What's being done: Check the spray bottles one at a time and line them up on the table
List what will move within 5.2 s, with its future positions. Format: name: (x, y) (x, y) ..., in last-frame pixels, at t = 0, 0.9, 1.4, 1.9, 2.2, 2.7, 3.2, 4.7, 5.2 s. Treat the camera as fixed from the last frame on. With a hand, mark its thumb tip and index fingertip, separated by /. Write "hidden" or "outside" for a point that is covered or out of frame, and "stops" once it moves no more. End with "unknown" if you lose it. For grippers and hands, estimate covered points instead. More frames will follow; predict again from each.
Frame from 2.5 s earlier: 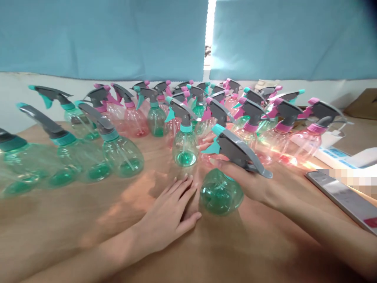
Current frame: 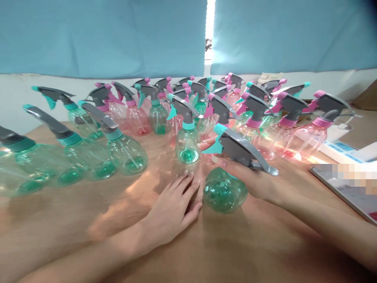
right hand: (212, 160)/(204, 162) (212, 160)/(218, 170) unknown

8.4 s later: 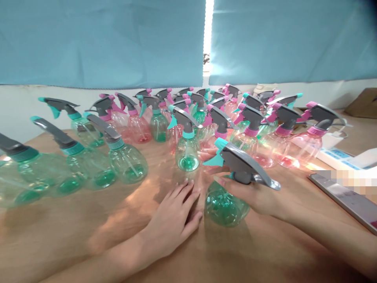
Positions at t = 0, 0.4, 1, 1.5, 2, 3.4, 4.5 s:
green spray bottle with gray and teal trigger: (229, 193) (229, 193) (229, 193) (229, 194) hidden (157, 167) (157, 156)
left hand: (200, 214)/(202, 191) (200, 213)/(201, 191) (200, 213)/(201, 191) (200, 212)/(200, 190) (199, 214)/(201, 192) (165, 268)/(176, 235) (170, 223)/(175, 201)
right hand: (219, 180)/(202, 160) (218, 179)/(201, 157) (219, 179)/(202, 149) (221, 180)/(210, 173) unknown

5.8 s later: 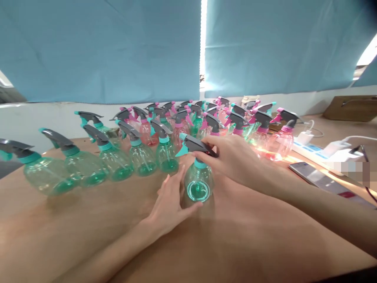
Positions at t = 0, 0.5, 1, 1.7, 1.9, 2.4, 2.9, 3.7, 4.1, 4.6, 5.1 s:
green spray bottle with gray and teal trigger: (199, 176) (223, 188) (228, 182) (221, 173) (221, 172) (221, 169) (222, 170) (224, 172) (224, 172) (224, 172) (224, 169)
right hand: (196, 152)/(214, 156) (220, 180)/(214, 164) (217, 159)/(215, 158) (215, 160)/(213, 156) unknown

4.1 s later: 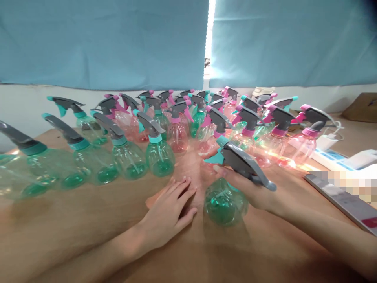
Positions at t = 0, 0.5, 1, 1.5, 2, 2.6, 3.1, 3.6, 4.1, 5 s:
right hand: (216, 170)/(212, 170) (220, 173)/(230, 177) (214, 167)/(232, 178) (214, 170)/(215, 173) (215, 170)/(210, 169) (214, 169)/(219, 175) (214, 168)/(221, 175) (216, 168)/(237, 174) (217, 167)/(235, 174) (213, 168)/(203, 161)

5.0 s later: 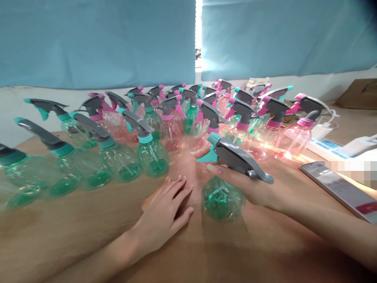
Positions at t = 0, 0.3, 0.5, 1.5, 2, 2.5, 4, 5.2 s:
right hand: (207, 167)/(195, 161) (207, 167)/(193, 156) (207, 168)/(193, 157) (209, 166)/(210, 171) unknown

